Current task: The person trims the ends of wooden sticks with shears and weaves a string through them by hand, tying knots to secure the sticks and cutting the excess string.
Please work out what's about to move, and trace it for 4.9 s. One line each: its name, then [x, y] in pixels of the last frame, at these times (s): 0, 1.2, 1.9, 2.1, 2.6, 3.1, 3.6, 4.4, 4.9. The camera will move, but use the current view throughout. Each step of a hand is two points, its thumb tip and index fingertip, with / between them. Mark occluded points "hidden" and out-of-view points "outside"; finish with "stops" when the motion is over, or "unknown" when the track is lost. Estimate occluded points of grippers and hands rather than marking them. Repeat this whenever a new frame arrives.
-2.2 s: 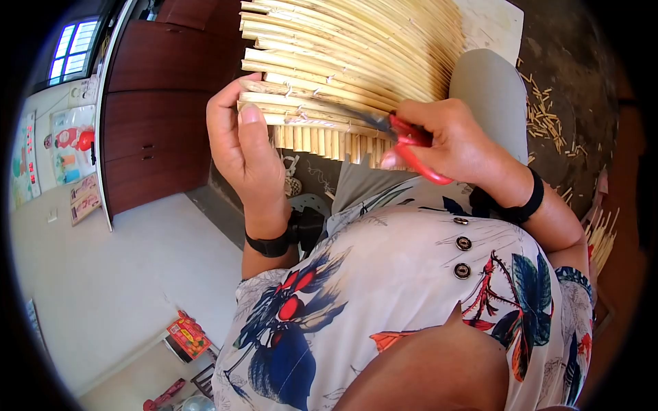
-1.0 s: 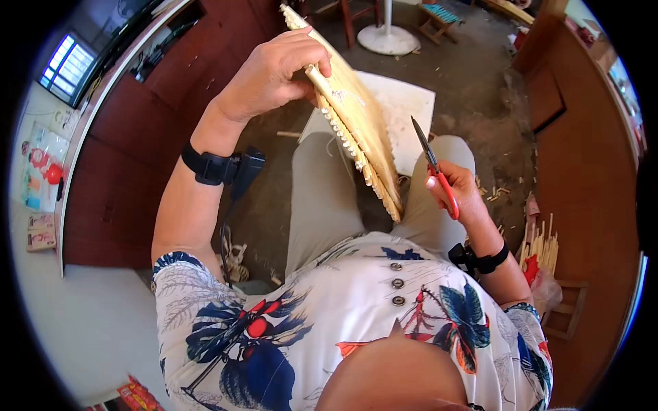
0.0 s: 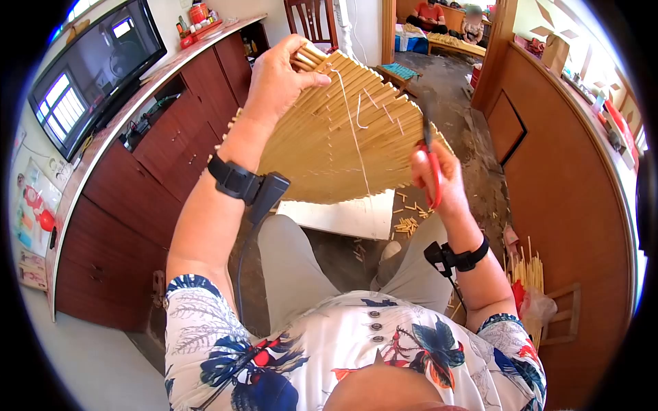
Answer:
woven panel of wooden sticks: [344, 139] [324, 139] [319, 143] [319, 143] [319, 140] [320, 141] [314, 151] [280, 243] [298, 229]
red-handled scissors: [429, 152] [319, 137] [318, 131] [320, 133] [332, 142] [339, 141] [336, 153] [346, 281] [371, 292]
left hand: [327, 74]/[316, 57] [292, 89]/[278, 69] [289, 90]/[275, 72] [288, 92]/[274, 73] [282, 95]/[269, 75] [275, 95]/[261, 77] [269, 109]/[252, 88] [253, 263]/[235, 249] [271, 252]/[256, 236]
right hand: [411, 148]/[413, 156] [312, 131]/[313, 160] [303, 135]/[316, 149] [300, 143]/[325, 138] [314, 150]/[335, 154] [326, 142]/[334, 161] [326, 156]/[324, 165] [333, 271]/[318, 270] [377, 298]/[382, 275]

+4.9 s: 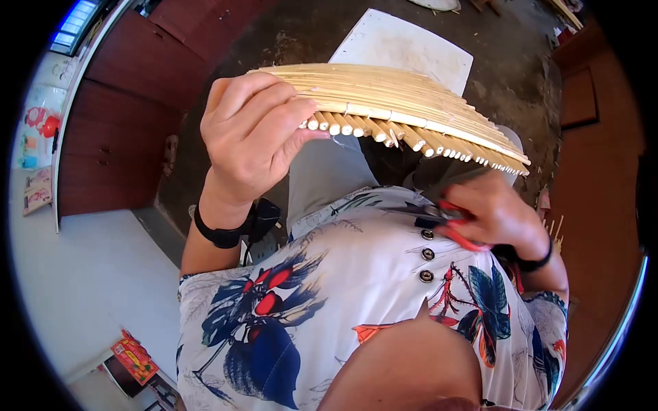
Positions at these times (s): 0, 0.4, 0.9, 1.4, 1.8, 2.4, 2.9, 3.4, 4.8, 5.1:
woven panel of wooden sticks: [386, 103] [375, 101] [355, 102] [350, 100] [331, 94] [429, 76] [335, 132] [287, 159] [305, 119] [299, 125]
red-handled scissors: [442, 218] [445, 148] [427, 144] [423, 147] [408, 122] [531, 120] [412, 139] [353, 169] [377, 159] [370, 148]
left hand: [329, 128]/[309, 98] [344, 145]/[324, 115] [342, 153]/[321, 122] [332, 155]/[305, 103] [298, 112]/[270, 68] outside [236, 109]/[227, 98] [214, 203]/[206, 200] [240, 156]/[223, 148] [240, 154]/[229, 148]
right hand: [446, 228]/[462, 201] [463, 167]/[483, 151] [434, 184]/[460, 145] [428, 183]/[451, 144] [417, 164]/[427, 138] [551, 158]/[504, 128] [421, 180]/[443, 140] [382, 178]/[388, 151] [379, 208]/[398, 178] [371, 198]/[391, 169]

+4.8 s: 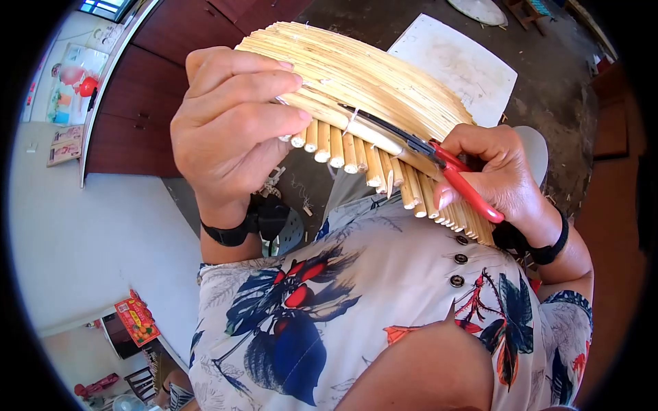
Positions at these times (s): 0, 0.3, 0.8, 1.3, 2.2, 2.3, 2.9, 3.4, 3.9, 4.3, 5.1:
woven panel of wooden sticks: [375, 98] [370, 102] [389, 117] [376, 110] [489, 12] [485, 9] [464, 3] [447, 7] [452, 11] [442, 13] [447, 11]
red-handled scissors: [432, 152] [426, 140] [544, 140] [456, 165] [520, 56] [502, 40] [552, 22] [466, 31] [440, 25] [436, 19] [434, 27]
left hand: [304, 123]/[291, 110] [303, 122]/[298, 111] [290, 126]/[289, 116] [297, 122]/[299, 112] unknown
right hand: [428, 199]/[448, 174] [421, 188]/[443, 164] [523, 123]/[533, 112] [451, 198]/[486, 167] [499, 58]/[511, 76] [483, 38]/[494, 58] unknown

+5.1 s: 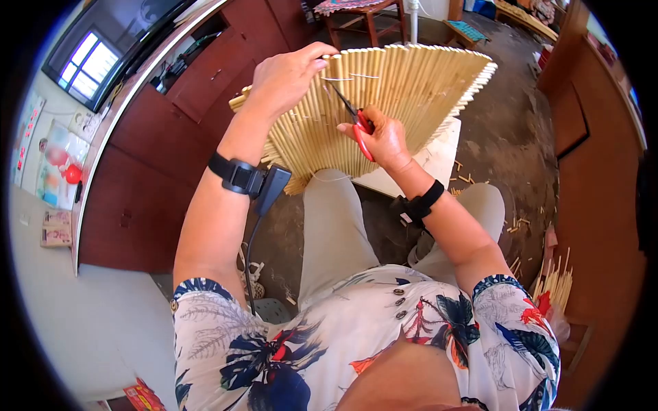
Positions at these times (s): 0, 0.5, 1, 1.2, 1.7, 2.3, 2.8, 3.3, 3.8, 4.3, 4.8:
woven panel of wooden sticks: [360, 108] [367, 108] [369, 108] [368, 110] [367, 111] [344, 101] [345, 102] [345, 101] [375, 185] [345, 211] [339, 212]
red-handled scissors: [356, 121] [381, 120] [384, 111] [384, 115] [379, 100] [368, 122] [352, 111] [365, 117] [561, 133] [408, 239] [421, 192]
left hand: [323, 59]/[327, 53] [321, 58]/[328, 53] [325, 58]/[333, 53] [324, 58]/[333, 53] [323, 59]/[332, 51] [311, 48]/[314, 43] [312, 50]/[318, 43] [309, 51]/[316, 42] [328, 187]/[336, 174] [313, 244]/[326, 232] [319, 246]/[319, 232]
right hand: [341, 126]/[366, 125] [362, 124]/[377, 132] [366, 116]/[391, 118] [365, 121]/[391, 121] [361, 113]/[391, 109] [351, 128]/[368, 134] [335, 115]/[350, 121] [355, 122]/[377, 115] [532, 140]/[528, 147] [411, 259]/[429, 234] [403, 231]/[413, 220]

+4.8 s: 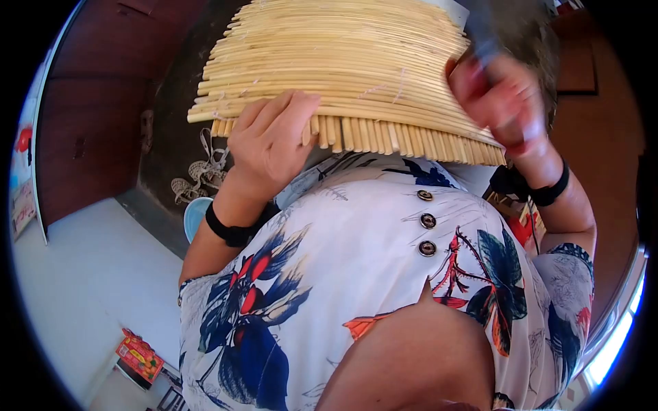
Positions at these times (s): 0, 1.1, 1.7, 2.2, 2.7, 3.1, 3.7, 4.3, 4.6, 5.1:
woven panel of wooden sticks: [344, 67] outside outside [364, 38] [321, 66] [325, 60] [336, 52] [317, 52] [312, 47] [306, 51]
red-handled scissors: [478, 60] [476, 65] [418, 60] [425, 59] [438, 56] stops
short piece of white string: [399, 87] hidden hidden [387, 47] [364, 94] [382, 91] [556, 5] hidden hidden hidden
left hand: [308, 118]/[313, 94] outside outside [294, 77]/[311, 55] [295, 108]/[300, 94] [294, 103]/[303, 88] [285, 101]/[302, 84] [286, 100]/[285, 75] [287, 99]/[282, 72] [287, 105]/[282, 72]
right hand: [466, 104]/[463, 95] [481, 68]/[488, 72] [417, 68]/[420, 70] [539, 275]/[517, 252] [368, 96]/[366, 83] [393, 92]/[399, 84] unknown

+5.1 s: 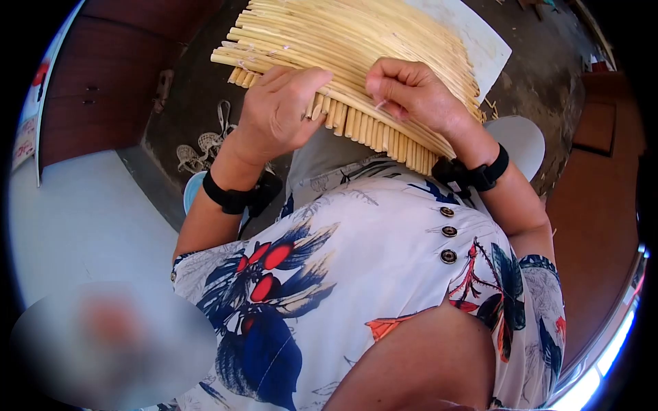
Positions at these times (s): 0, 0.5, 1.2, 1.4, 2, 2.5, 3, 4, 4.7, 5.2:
woven panel of wooden sticks: [355, 57] [355, 57] [440, 75] [442, 14] outside outside outside outside outside outside
red-handled scissors: [474, 89] [474, 89] [474, 89] [474, 89] [458, 88] [441, 22] outside hidden [453, 79] hidden
left hand: [321, 104]/[328, 72] [318, 104]/[318, 72] [326, 50]/[338, 42] outside outside unknown
right hand: [368, 84]/[372, 91] [333, 89]/[335, 80] [538, 45]/[541, 24] [565, 85]/[565, 83] [447, 94]/[455, 91] [412, 36]/[423, 27] outside unknown

